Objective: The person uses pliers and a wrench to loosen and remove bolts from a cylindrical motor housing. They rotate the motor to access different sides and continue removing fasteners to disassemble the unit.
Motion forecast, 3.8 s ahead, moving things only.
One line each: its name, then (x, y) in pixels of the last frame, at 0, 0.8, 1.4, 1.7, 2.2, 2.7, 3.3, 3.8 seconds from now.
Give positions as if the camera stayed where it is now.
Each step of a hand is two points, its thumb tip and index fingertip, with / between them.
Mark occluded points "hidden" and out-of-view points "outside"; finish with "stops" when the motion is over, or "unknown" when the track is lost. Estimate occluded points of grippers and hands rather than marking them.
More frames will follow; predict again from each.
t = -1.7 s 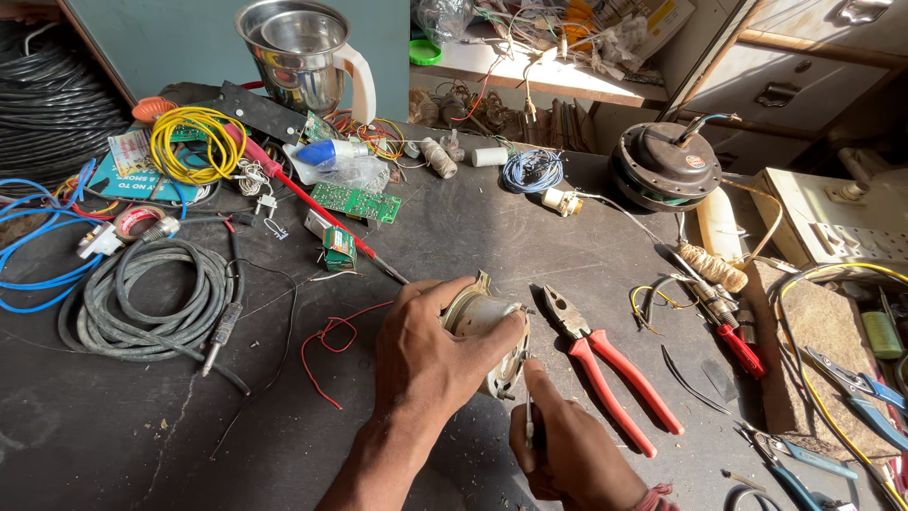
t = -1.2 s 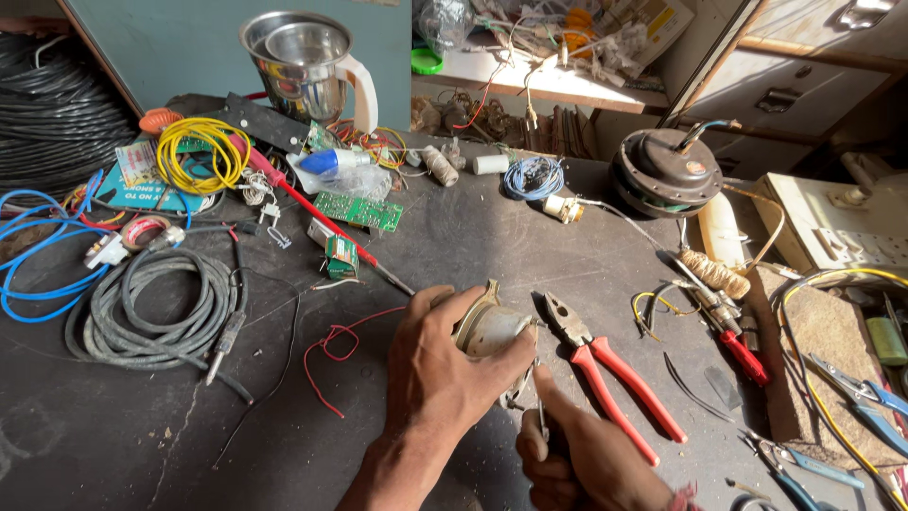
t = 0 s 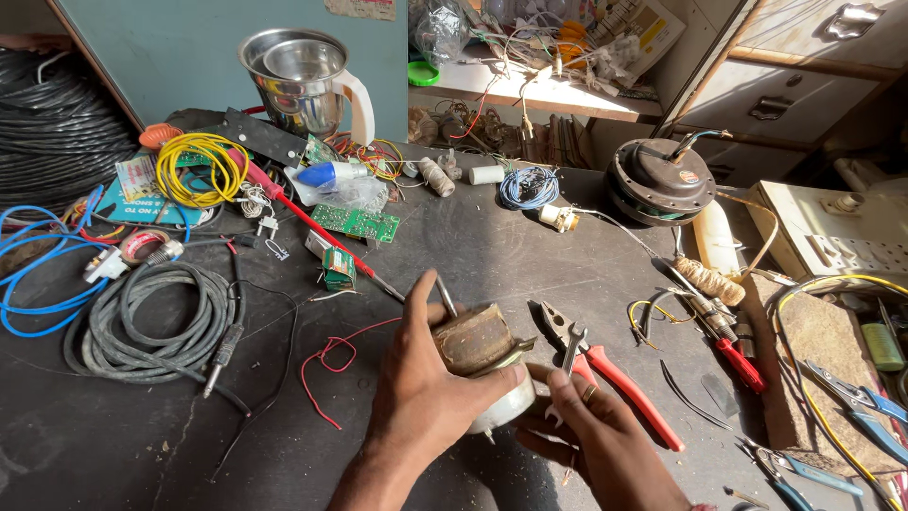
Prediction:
cylindrical metal motor with shaft: (482, 366) (505, 371) (522, 374) (527, 372) stops
red-handled pliers: (599, 369) (599, 369) (599, 369) (599, 369) (599, 369) (610, 361) (598, 379) (619, 347)
small silver open-end wrench: (565, 373) (635, 370) stops
left hand: (519, 376)/(427, 277) (537, 425)/(488, 330) (561, 425)/(513, 332) (578, 433)/(515, 328) (570, 445)/(515, 332) (551, 436)/(509, 331) (551, 436)/(506, 330) (556, 437)/(506, 323)
right hand: (561, 364)/(534, 376) (591, 368)/(571, 326) (541, 375)/(545, 356) (542, 384)/(553, 313) (571, 361)/(588, 321) (624, 399)/(641, 394) (654, 447)/(638, 362) (638, 401)/(661, 355)

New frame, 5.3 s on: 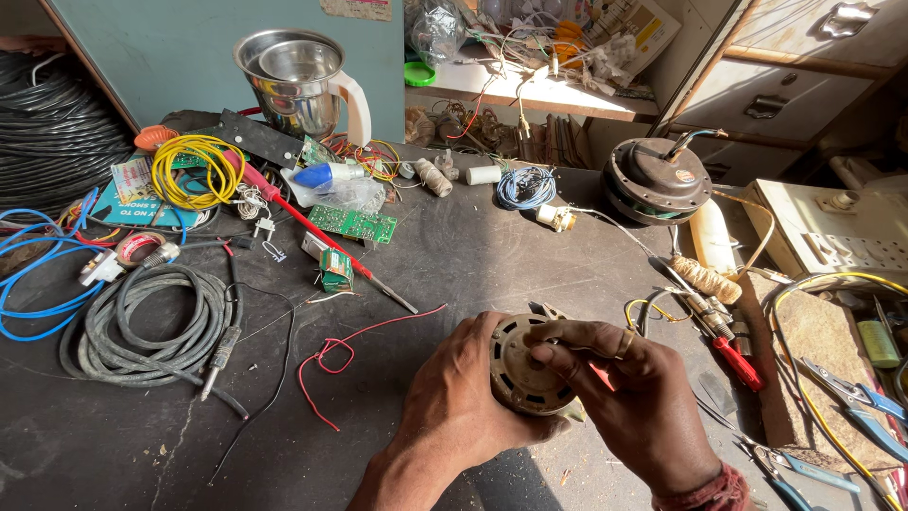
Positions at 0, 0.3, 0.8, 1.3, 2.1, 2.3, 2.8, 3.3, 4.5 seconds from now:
right hand: (552, 363)/(545, 341) (548, 379)/(563, 352) (545, 359)/(545, 332) (540, 363)/(538, 339) (535, 360)/(537, 335) (536, 363)/(533, 339) (531, 362)/(542, 346) (534, 361)/(542, 336) (536, 369)/(542, 344)

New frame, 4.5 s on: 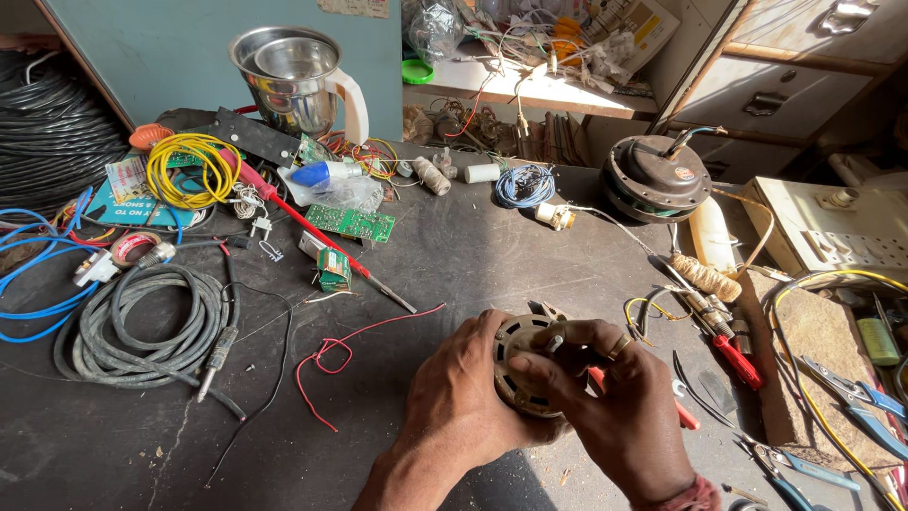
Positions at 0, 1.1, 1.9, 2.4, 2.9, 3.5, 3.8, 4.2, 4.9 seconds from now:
red-handled pliers: (596, 376) (596, 376) (634, 346) (645, 336) (645, 331) (608, 373) stops
right hand: (535, 370)/(542, 345) (567, 360)/(588, 334) (634, 365)/(646, 377) (654, 401)/(661, 315) (633, 378)/(644, 313) (566, 365)/(553, 319) (547, 354)/(572, 343) (548, 365)/(544, 326) (548, 357)/(540, 328)

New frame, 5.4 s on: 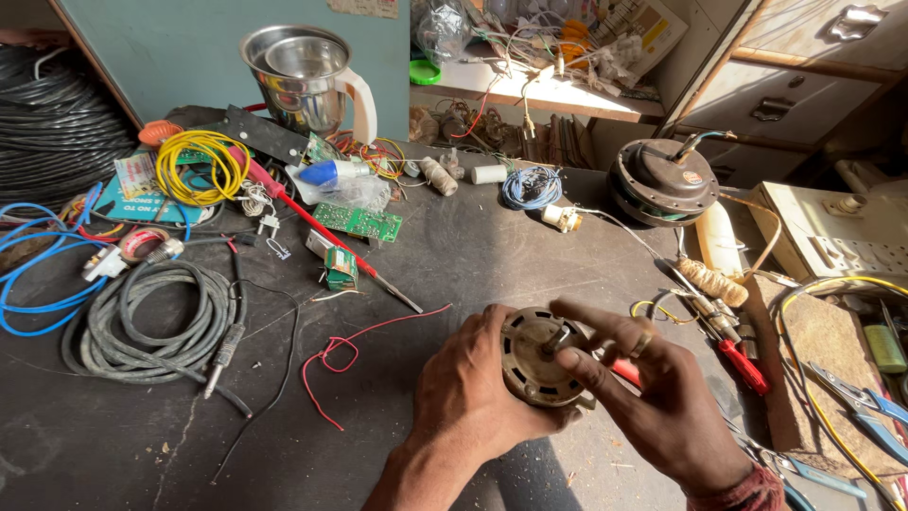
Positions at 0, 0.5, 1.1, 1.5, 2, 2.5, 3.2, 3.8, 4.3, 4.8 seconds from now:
red-handled pliers: (621, 369) (621, 369) (621, 369) (621, 369) (621, 369) (640, 373) (636, 353) (657, 312) (614, 377) (614, 377)
right hand: (570, 366)/(565, 309) (554, 356)/(558, 335) (564, 354)/(542, 328) (554, 352)/(573, 321) (621, 336)/(626, 303) (631, 405)/(666, 377) (677, 421)/(669, 349) (656, 377)/(683, 318) (616, 348)/(597, 316) (550, 348)/(598, 323)

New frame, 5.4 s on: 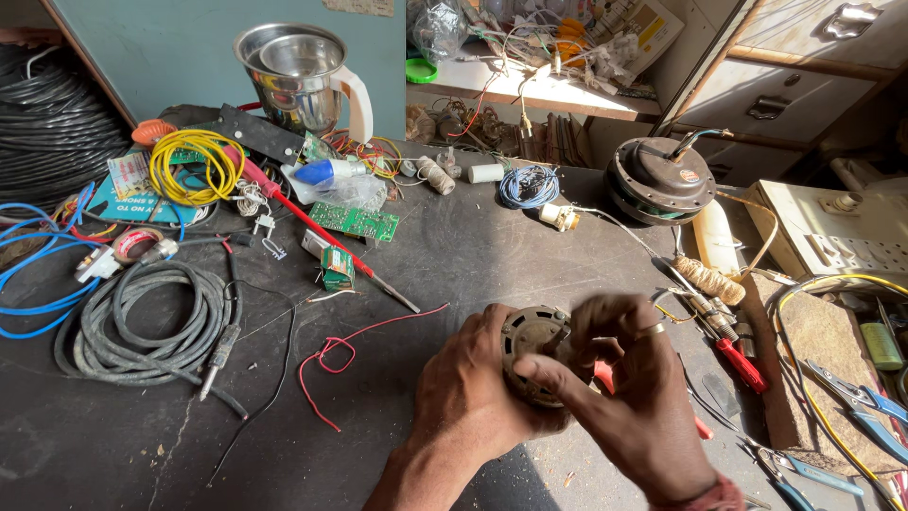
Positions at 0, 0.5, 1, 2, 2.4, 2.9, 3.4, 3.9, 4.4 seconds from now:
cylindrical metal motor with shaft: (541, 356) (544, 355) (531, 341) (577, 359) (575, 359) (580, 354) (582, 352) (592, 334) (587, 334)
left hand: (567, 409)/(514, 316) (575, 417)/(518, 322) (512, 304)/(512, 308) (489, 311)/(558, 325) (496, 382)/(517, 356) (493, 376)/(500, 341) (509, 359)/(515, 345) (513, 360)/(524, 336) (502, 330)/(521, 321)
right hand: (542, 355)/(572, 315) (554, 358)/(580, 286) (647, 320)/(625, 272) (518, 412)/(615, 297) (529, 416)/(596, 311) (542, 406)/(603, 324) (547, 407)/(614, 324) (574, 385)/(626, 316) (560, 379)/(633, 315)

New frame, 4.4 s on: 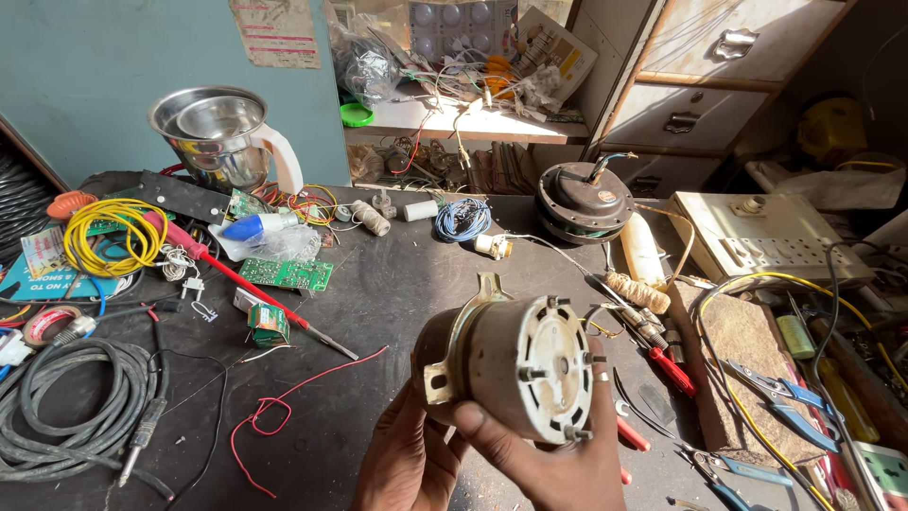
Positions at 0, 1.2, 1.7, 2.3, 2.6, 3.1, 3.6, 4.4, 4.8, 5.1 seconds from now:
cylindrical metal motor with shaft: (504, 368) (512, 353) (527, 356) (541, 350) (543, 353) (507, 378) (502, 379) (443, 387) (455, 393) (459, 395)
left hand: (423, 373)/(445, 360) (403, 356)/(426, 354) (441, 350)/(437, 361) (451, 360)/(461, 396) (461, 369)/(453, 410) (470, 380)/(451, 368) (469, 391)/(464, 367) (473, 429)/(425, 350) (481, 439)/(435, 355) (485, 444)/(437, 361)
right hand: (472, 421)/(546, 343) (523, 374)/(518, 335) (575, 338)/(531, 323) (582, 330)/(533, 314) (585, 330)/(531, 325) (564, 349)/(489, 346) (559, 359)/(490, 352) (481, 403)/(475, 432) (496, 392)/(487, 355) (481, 394)/(478, 367)

